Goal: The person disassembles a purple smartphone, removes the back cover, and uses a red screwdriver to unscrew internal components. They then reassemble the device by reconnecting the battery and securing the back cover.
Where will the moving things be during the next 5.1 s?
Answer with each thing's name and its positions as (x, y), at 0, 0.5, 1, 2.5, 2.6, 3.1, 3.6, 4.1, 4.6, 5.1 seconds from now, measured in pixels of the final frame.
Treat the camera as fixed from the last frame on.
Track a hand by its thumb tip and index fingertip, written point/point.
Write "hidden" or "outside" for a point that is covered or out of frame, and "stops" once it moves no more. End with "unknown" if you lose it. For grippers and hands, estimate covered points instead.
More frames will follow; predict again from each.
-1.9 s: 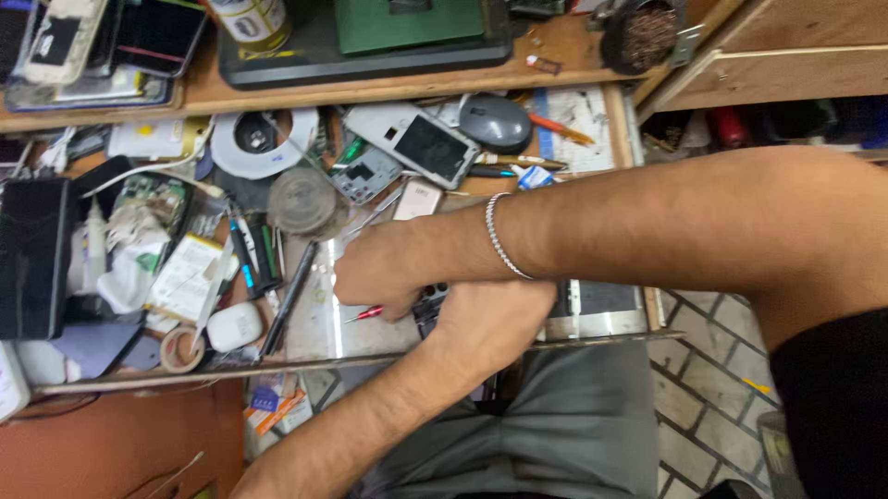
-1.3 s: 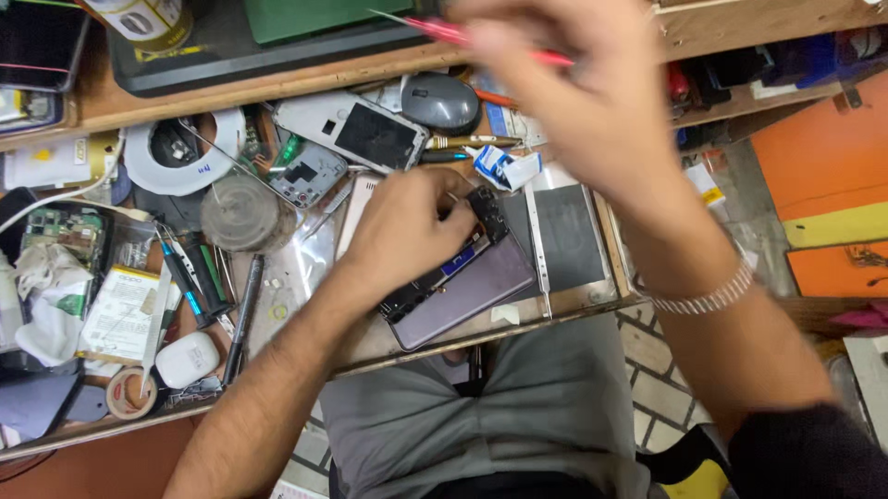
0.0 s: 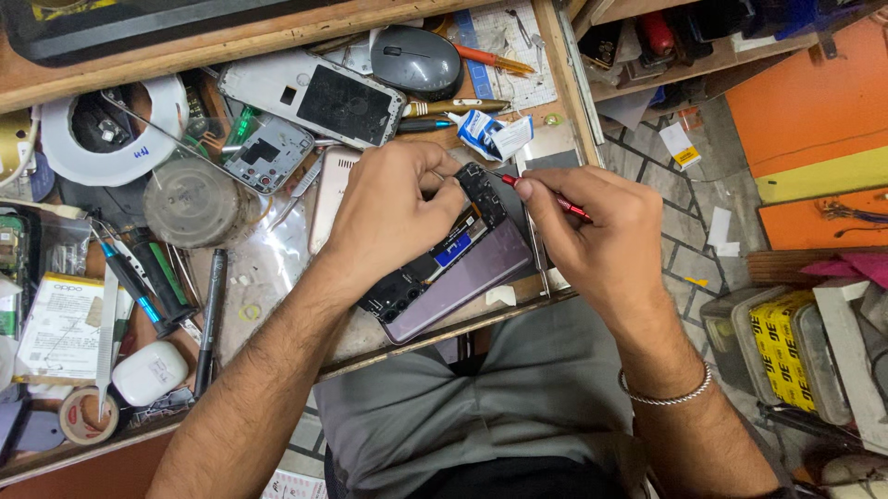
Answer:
red screwdriver: (552, 200) (549, 201) (541, 196) (532, 188) (516, 181) (525, 186) (552, 230) (546, 226) (536, 221) (525, 216)
left hand: (453, 187)/(452, 182) (456, 189)/(459, 178) (449, 186)/(467, 176) (450, 186)/(459, 160) (452, 191)/(455, 173) (445, 190)/(451, 172) (445, 188)/(453, 172) (448, 189)/(457, 170) (452, 192)/(463, 166) (450, 192)/(461, 164)
right hand: (525, 183)/(530, 177) (522, 184)/(527, 177) (513, 187)/(525, 175) (501, 209)/(525, 147) (516, 184)/(538, 183) (522, 196)/(525, 174) (525, 222)/(526, 208) (517, 221)/(519, 205) (514, 219)/(542, 229) (516, 221)/(537, 220)

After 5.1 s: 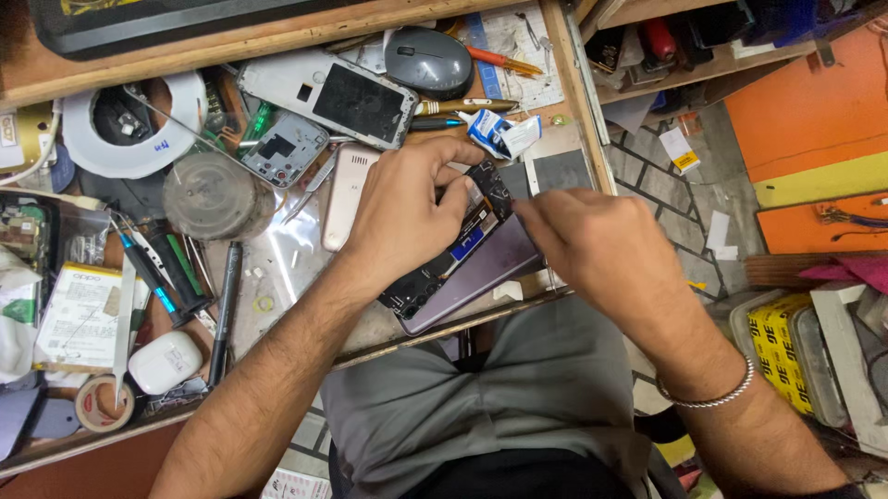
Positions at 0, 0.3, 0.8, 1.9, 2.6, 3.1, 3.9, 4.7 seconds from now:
red screwdriver: (535, 208) (528, 205) (560, 203) hidden hidden hidden (574, 169) (502, 146)
right hand: (525, 215)/(545, 214) (525, 215)/(529, 194) (529, 195)/(536, 183) (524, 193)/(544, 188) (537, 206)/(529, 184) (531, 197)/(555, 196) (546, 178)/(563, 154) (492, 213)/(500, 158)

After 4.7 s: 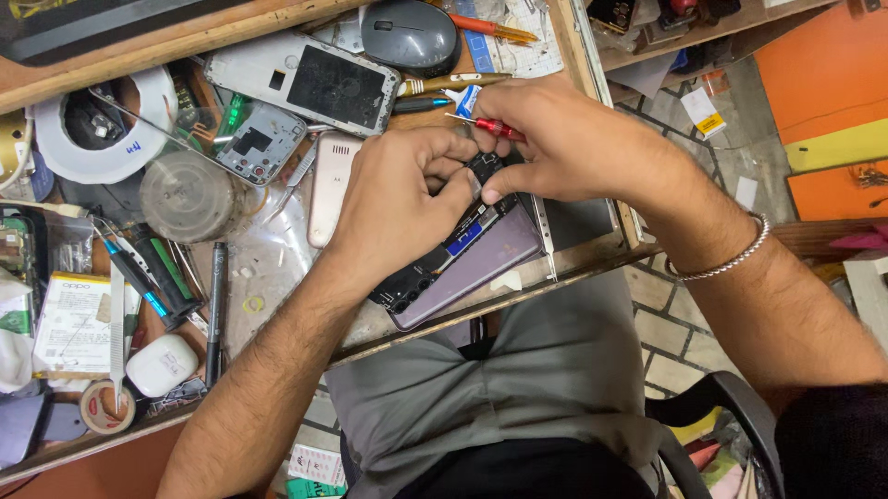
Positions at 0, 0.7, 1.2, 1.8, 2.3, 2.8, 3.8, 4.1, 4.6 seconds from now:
red screwdriver: (497, 129) (500, 133) (517, 127) (524, 135) (530, 133) (531, 135) (546, 153) (546, 161) (581, 190)
left hand: (465, 174)/(472, 147) (469, 172)/(464, 160) (457, 169)/(463, 152) (458, 169)/(465, 154) (456, 191)/(467, 102) (466, 179)/(474, 99) (471, 160)/(468, 165) (490, 177)/(493, 167) (489, 180)/(494, 165)
right hand: (489, 202)/(495, 142) (486, 206)/(495, 153) (480, 201)/(489, 146) (477, 181)/(484, 154) (483, 186)/(478, 163) (484, 180)/(477, 161) (505, 187)/(504, 166) (504, 187)/(498, 165) (562, 182)/(563, 173)

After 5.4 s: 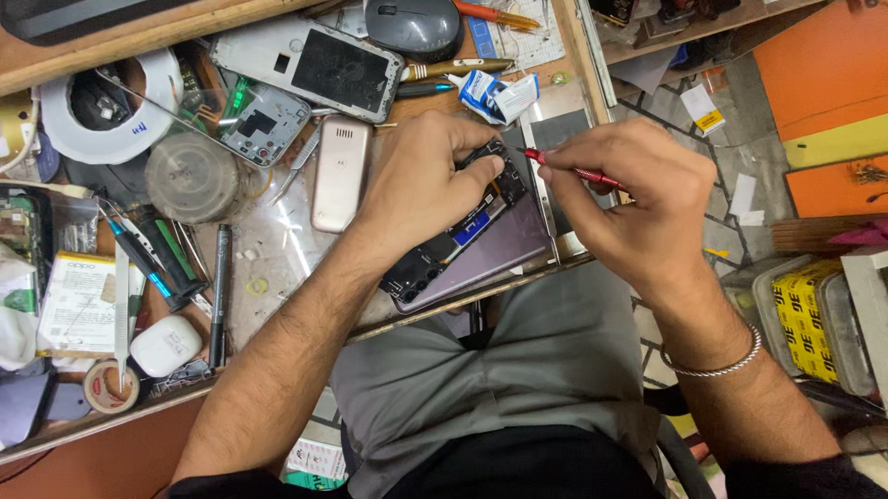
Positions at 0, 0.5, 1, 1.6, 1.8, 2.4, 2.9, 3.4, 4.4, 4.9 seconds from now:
red screwdriver: (576, 171) (565, 172) (563, 155) (525, 152) (548, 155) (524, 147) (547, 151) (582, 159) (529, 186) (517, 184)
left hand: (494, 166)/(501, 146) (496, 163)/(501, 146) (492, 164)/(493, 146) (498, 154)/(501, 140) (490, 160)/(487, 148) (493, 158)/(490, 146) (491, 159)/(492, 146) (490, 154)/(491, 128) stops
right hand: (553, 163)/(558, 157) (547, 171)/(548, 134) (545, 144)/(562, 136) (522, 157)/(535, 148) (539, 161)/(542, 142) (539, 144)/(553, 140) (522, 178)/(547, 149) (567, 151)/(605, 140) (519, 200)/(548, 183) (506, 190)/(526, 177)

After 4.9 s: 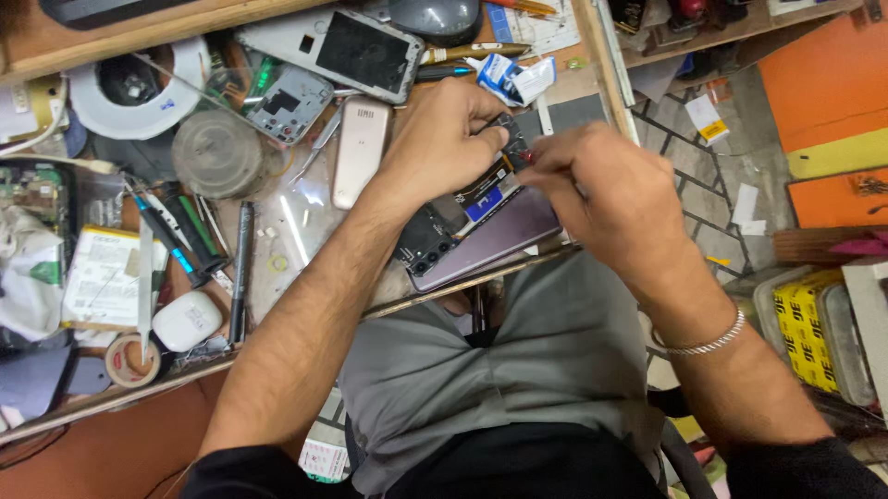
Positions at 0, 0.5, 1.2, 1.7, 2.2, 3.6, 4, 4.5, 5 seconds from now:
red screwdriver: (531, 157) (556, 152) (590, 146) (587, 142) (573, 132) (540, 140) (603, 133) (488, 77) (484, 116)
purple smartphone: (463, 197) (460, 198) (461, 197) (460, 198) (460, 201) (462, 201) (460, 199) (477, 204) (526, 207)
left hand: (500, 138)/(502, 119) (494, 135)/(496, 117) (499, 134)/(501, 113) (498, 135)/(500, 117) (496, 139)/(503, 120) (501, 140)/(505, 119) (496, 139)/(499, 118) (503, 175)/(508, 128) (510, 257)/(507, 217)
right hand: (521, 165)/(541, 148) (542, 177)/(545, 162) (576, 140)/(612, 137) (573, 134)/(606, 133) (563, 131)/(586, 95) (552, 134)/(570, 133) (582, 121)/(633, 95) (528, 62)/(508, 16) (559, 211)/(555, 184)

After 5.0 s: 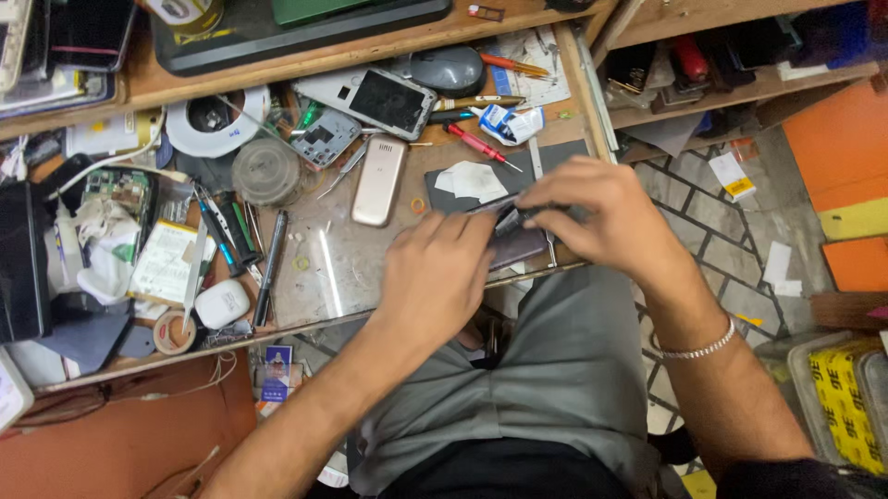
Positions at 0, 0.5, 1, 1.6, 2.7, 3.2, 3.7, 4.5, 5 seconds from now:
purple smartphone: (499, 218) (467, 265) (467, 251) (459, 251) (470, 273) (485, 269) (497, 245) (523, 321) (530, 215)
purple phone back cover: (516, 247) (516, 247) (454, 222) hidden (475, 252) (489, 245) hidden hidden hidden
left hand: (486, 260)/(485, 225) (425, 323)/(407, 269) (409, 299)/(405, 257) (412, 297)/(410, 217) (390, 277)/(382, 248) (407, 294)/(393, 252) (448, 276)/(443, 250) (557, 323)/(545, 293) (529, 239)/(528, 180)
right hand: (528, 222)/(522, 198) (543, 263)/(534, 241) (535, 267)/(537, 247) (501, 282)/(496, 220) (533, 254)/(529, 223) (565, 261)/(563, 223) (568, 251)/(576, 211) (582, 307)/(576, 278) (592, 192)/(589, 172)

